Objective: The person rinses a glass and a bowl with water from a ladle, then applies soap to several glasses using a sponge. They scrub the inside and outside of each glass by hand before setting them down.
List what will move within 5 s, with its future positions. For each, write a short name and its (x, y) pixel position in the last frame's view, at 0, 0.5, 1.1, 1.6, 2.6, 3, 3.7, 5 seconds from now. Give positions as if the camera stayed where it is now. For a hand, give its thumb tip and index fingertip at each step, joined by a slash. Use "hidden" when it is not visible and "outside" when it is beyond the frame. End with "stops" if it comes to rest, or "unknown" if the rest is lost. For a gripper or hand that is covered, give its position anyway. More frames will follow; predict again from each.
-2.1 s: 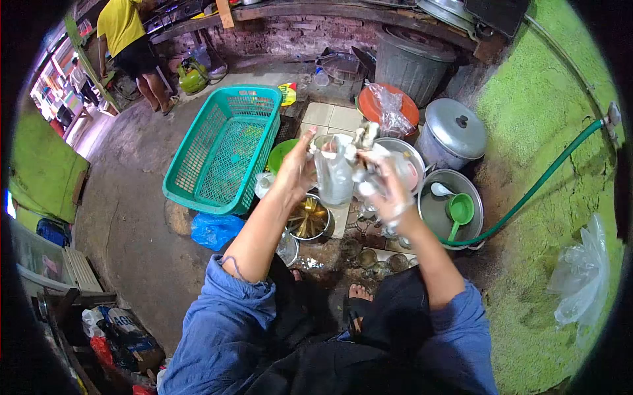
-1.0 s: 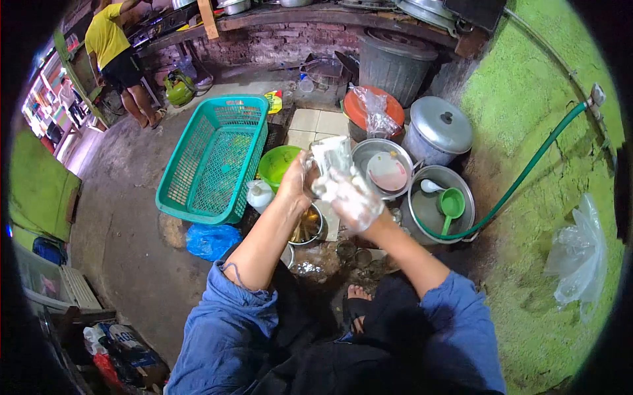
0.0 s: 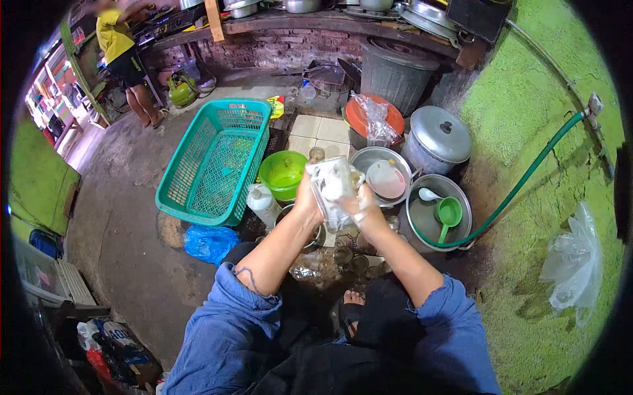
soapy yellow sponge: (349, 184) (363, 182) (351, 205) (339, 226) (396, 172) (395, 169) (389, 176) (390, 186)
clear glass mug: (331, 192) (339, 199) (358, 207) (347, 215) (352, 219) (338, 203) (344, 204) (344, 204)
left hand: (316, 160)/(338, 159) (323, 162)/(346, 167) (318, 165)/(318, 194) (320, 179)/(320, 201) (346, 213)/(330, 225) (337, 203)/(331, 209) (344, 210)/(342, 219) (325, 172)/(323, 173)
right hand: (329, 200)/(336, 174) (338, 198)/(348, 172) (353, 201)/(335, 201) (349, 194)/(330, 199) (391, 182)/(399, 165) (392, 175)/(394, 164) (385, 186)/(388, 168) (383, 190)/(385, 185)

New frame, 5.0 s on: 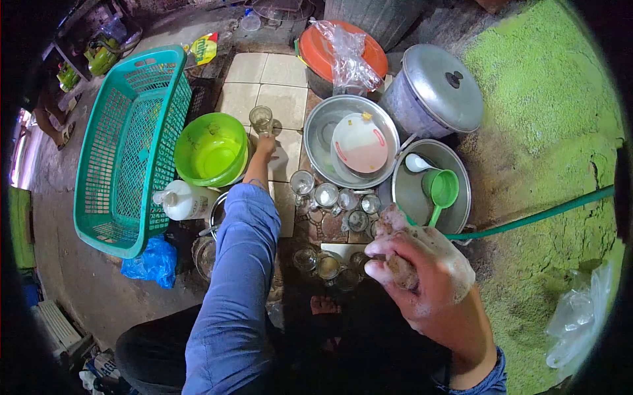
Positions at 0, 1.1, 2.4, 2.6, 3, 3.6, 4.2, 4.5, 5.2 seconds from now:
soapy yellow sponge: (398, 259) (379, 305) (308, 340) (312, 311) (297, 333) (270, 366) (307, 354) (290, 374) (304, 377)
clear glass mug: (261, 120) (254, 282) outside outside hidden outside outside outside outside
left hand: (273, 134)/(271, 134) (244, 231)/(240, 226) (240, 325)/(239, 317) (311, 359)/(265, 362) outside (297, 354)/(263, 349) (258, 288)/(286, 282) (259, 283)/(293, 279) (197, 244)/(244, 251)
right hand: (380, 266)/(386, 252) (365, 326)/(373, 285) (306, 353)/(304, 337) (303, 327)/(286, 306) (278, 365)/(249, 333) (290, 378)/(271, 359) (300, 350)/(286, 361) (284, 373)/(272, 379) (286, 374)/(294, 374)

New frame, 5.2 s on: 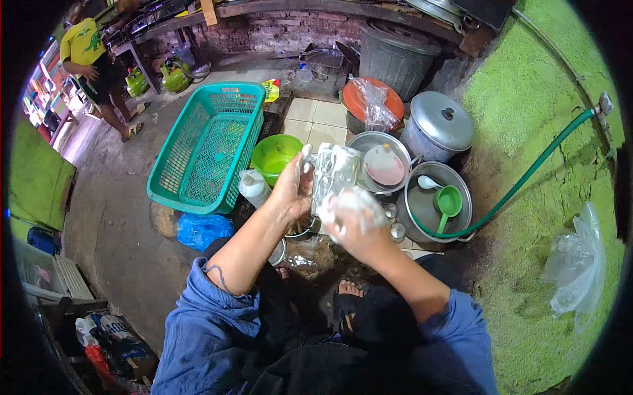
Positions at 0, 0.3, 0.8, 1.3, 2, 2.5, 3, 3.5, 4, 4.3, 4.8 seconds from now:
soapy yellow sponge: (341, 209) (369, 163) (357, 165) (353, 209) (365, 188) (398, 190) (417, 189) (413, 190) (405, 185) (402, 183) (396, 180)
clear glass mug: (334, 178) (337, 182) (332, 180) (344, 181) (356, 196) (351, 217) (370, 216) (367, 222) stops
left hand: (306, 147)/(324, 152) (323, 151)/(346, 155) (324, 152)/(347, 154) (305, 138)/(327, 148) (328, 159)/(324, 173) (349, 218)/(320, 210) (359, 217)/(345, 218) (360, 228)/(350, 228) (353, 229)/(348, 228) (320, 238)/(320, 238) (327, 244)/(322, 243)
right hand: (332, 211)/(338, 198) (352, 159)/(363, 149) (336, 179)/(351, 152) (355, 181)/(342, 179) (372, 168)/(351, 168) (403, 174)/(405, 164) (426, 161)/(425, 168) (421, 171)/(420, 164) (408, 164)/(413, 169) (407, 159)/(407, 166) (399, 159)/(402, 167)

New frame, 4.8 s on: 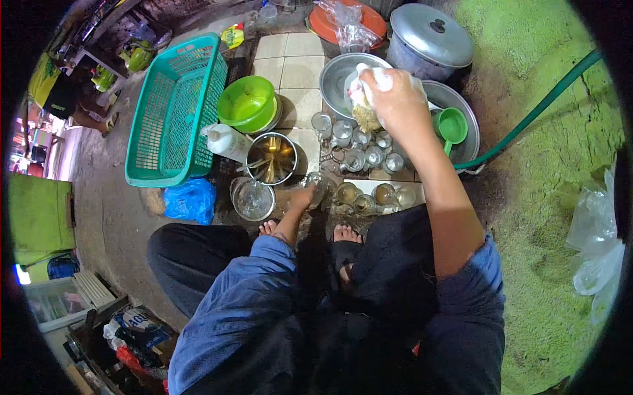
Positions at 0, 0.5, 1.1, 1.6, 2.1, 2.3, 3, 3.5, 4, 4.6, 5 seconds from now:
soapy yellow sponge: (363, 104) (347, 105) (283, 146) (272, 154) (258, 165) (251, 170) (248, 113) (262, 147) (266, 165) (273, 107) (230, 156)
clear glass mug: (316, 188) (259, 189) (239, 171) (179, 213) (170, 211) (164, 190) (249, 154) (242, 131) (246, 130) (242, 163) (203, 136)
left hand: (314, 186)/(310, 186) (293, 193)/(290, 191) (245, 136)/(238, 158) (258, 200)/(242, 213) (248, 175)/(232, 195) (218, 149)/(206, 169) (229, 111)/(254, 105) (230, 110)/(248, 113) (226, 106)/(248, 104) (251, 106)/(274, 95) (224, 107)/(247, 97)
right hand: (359, 73)/(371, 84) (348, 100)/(352, 85) (288, 166)/(284, 156) (253, 214)/(237, 196) (249, 204)/(241, 196) (246, 170)/(231, 160) (255, 141)/(250, 113) (252, 175)/(243, 150) (266, 173)/(261, 144) (262, 115)/(273, 93) (209, 178)/(216, 151)

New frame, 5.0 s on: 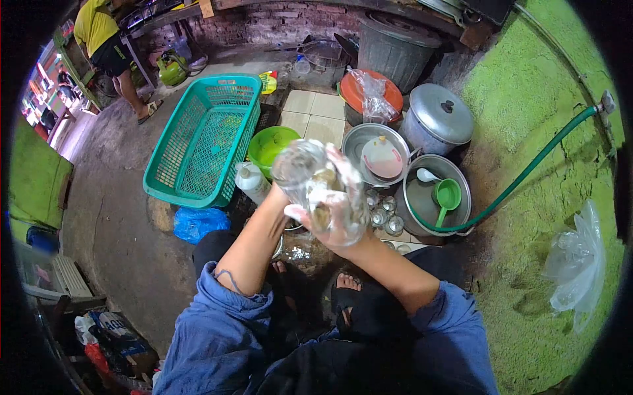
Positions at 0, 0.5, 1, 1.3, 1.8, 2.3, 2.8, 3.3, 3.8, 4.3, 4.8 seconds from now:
soapy yellow sponge: (326, 193) (353, 191) (349, 208) (362, 196) (383, 164) (374, 168) (369, 172) (375, 171) (373, 180) (330, 160) (320, 186)
clear glass mug: (306, 173) (318, 185) (348, 209) (337, 210) (332, 230) (345, 213) (351, 204) (354, 209) (354, 209) hidden hidden
clear glass mug: (354, 245) (354, 245) (354, 245) (354, 245) (354, 245) (354, 245) (354, 245) (351, 245) (284, 226) (309, 186) (319, 191)
left hand: (303, 154)/(321, 151) (287, 140)/(297, 155) (315, 164)/(311, 185) (329, 174)/(317, 191) (327, 226)/(307, 230) (337, 218)/(337, 230) (342, 216)/(338, 224) (348, 245)/(333, 250) (307, 241)/(305, 236) (303, 163)/(301, 172) (342, 206)/(327, 211)
right hand: (300, 205)/(321, 186) (345, 180)/(333, 180) (351, 181)/(334, 186) (364, 177)/(350, 179) (386, 167)/(390, 157) (379, 171)/(380, 160) (373, 174)/(375, 162) (378, 171)/(382, 160) (375, 173)/(378, 163) (343, 177)/(343, 159) (322, 215)/(317, 210)

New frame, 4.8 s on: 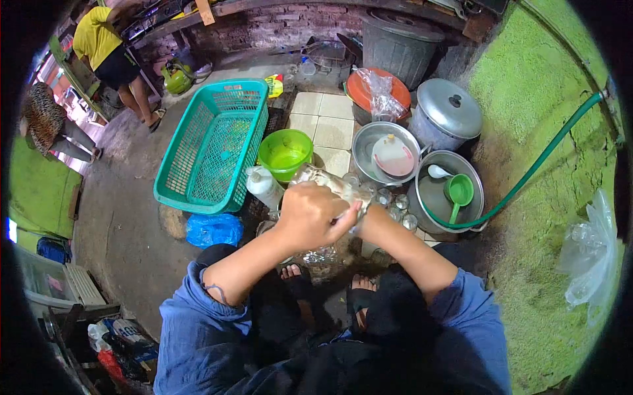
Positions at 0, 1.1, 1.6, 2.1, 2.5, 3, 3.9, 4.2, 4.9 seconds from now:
soapy yellow sponge: (331, 188) (349, 190) (342, 173) (349, 175) (339, 164) (357, 158) hidden hidden (376, 183)
clear glass mug: (331, 193) (312, 208) (340, 189) (342, 199) (332, 182) (337, 189) (350, 186) (377, 205) (355, 215)
left hand: (355, 207)/(339, 213) (319, 148)/(325, 165) (319, 157)/(331, 166) (325, 158)/(335, 167) (303, 144)/(325, 152) (329, 148)/(346, 151) (306, 136)/(314, 164) (330, 155)/(328, 185) (357, 199)/(337, 205)
right hand: (336, 217)/(330, 212) (380, 192)/(359, 175) (340, 199)/(334, 177) (338, 196)/(336, 180) (334, 180)/(342, 155) (361, 154)/(362, 137) (361, 182)/(344, 175) (356, 199)/(346, 184) (375, 178)/(366, 172)

